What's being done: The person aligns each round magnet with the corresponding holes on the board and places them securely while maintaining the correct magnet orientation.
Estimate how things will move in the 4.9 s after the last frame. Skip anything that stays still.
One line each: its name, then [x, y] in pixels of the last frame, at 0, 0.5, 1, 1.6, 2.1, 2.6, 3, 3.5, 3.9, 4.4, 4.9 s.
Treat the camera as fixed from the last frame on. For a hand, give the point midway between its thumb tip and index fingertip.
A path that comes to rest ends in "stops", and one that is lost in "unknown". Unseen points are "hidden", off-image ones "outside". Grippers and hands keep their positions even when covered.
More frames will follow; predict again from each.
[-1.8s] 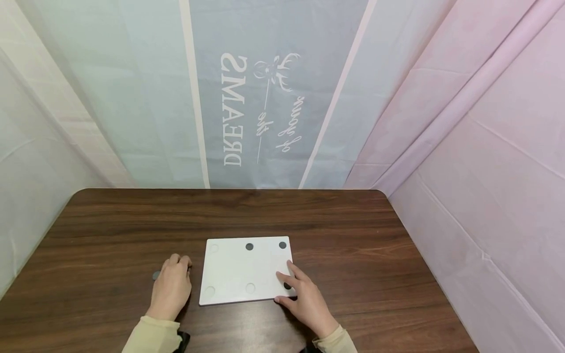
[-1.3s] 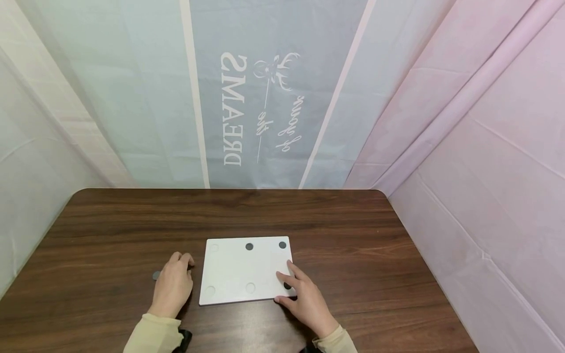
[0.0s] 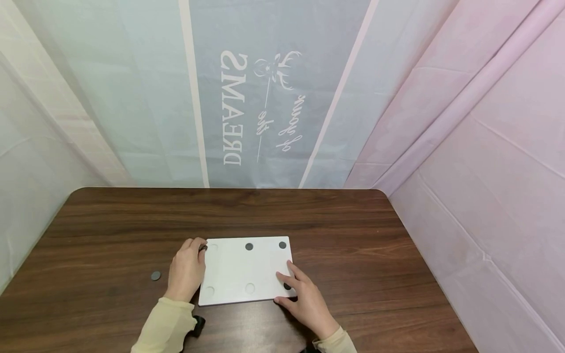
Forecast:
round dark gray magnet: [155, 276] [155, 276] [155, 276] [155, 276] [155, 276] [155, 276] hidden hidden hidden hidden [167, 274]
left hand: [206, 250] [214, 250] [217, 249] [216, 248] [213, 251] [202, 259] [182, 267] [166, 272] [161, 276] [164, 276] [168, 277]

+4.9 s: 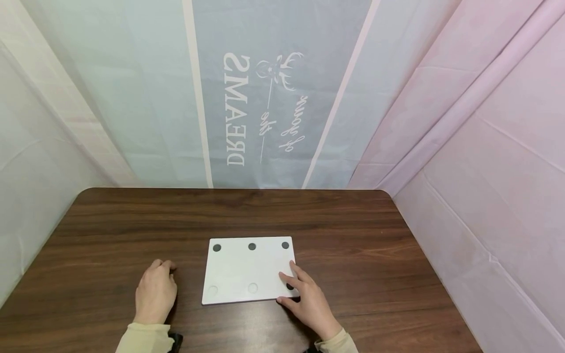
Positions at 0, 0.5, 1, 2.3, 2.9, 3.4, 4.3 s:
round dark gray magnet: [171, 273] [179, 272] [188, 275] [213, 290] stops
left hand: [173, 276] [182, 275] [194, 278] [216, 292] [217, 293] [217, 295] [202, 287]

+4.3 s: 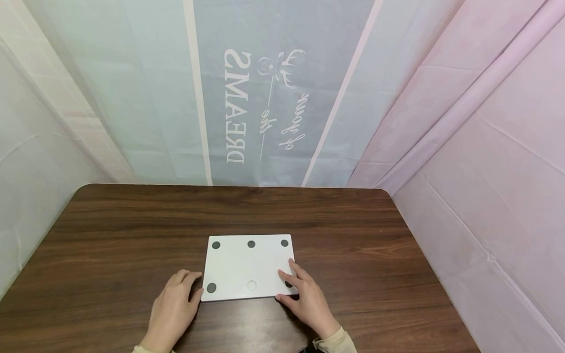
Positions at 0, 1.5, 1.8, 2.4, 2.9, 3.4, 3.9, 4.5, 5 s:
round dark gray magnet: hidden hidden [169, 298] [174, 295] [182, 293] [201, 279] [220, 279] [243, 283] [249, 284]
left hand: [202, 286] [174, 299] [175, 303] [180, 300] [187, 297] [204, 284] [224, 285] [247, 288] [253, 288]

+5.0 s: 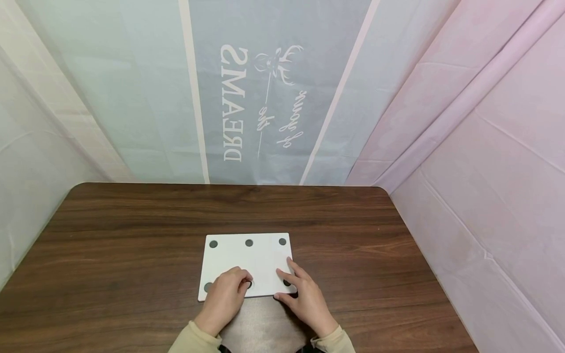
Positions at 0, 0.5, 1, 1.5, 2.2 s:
left hand: [252, 287] [254, 286] [254, 287] [253, 288] [238, 286]

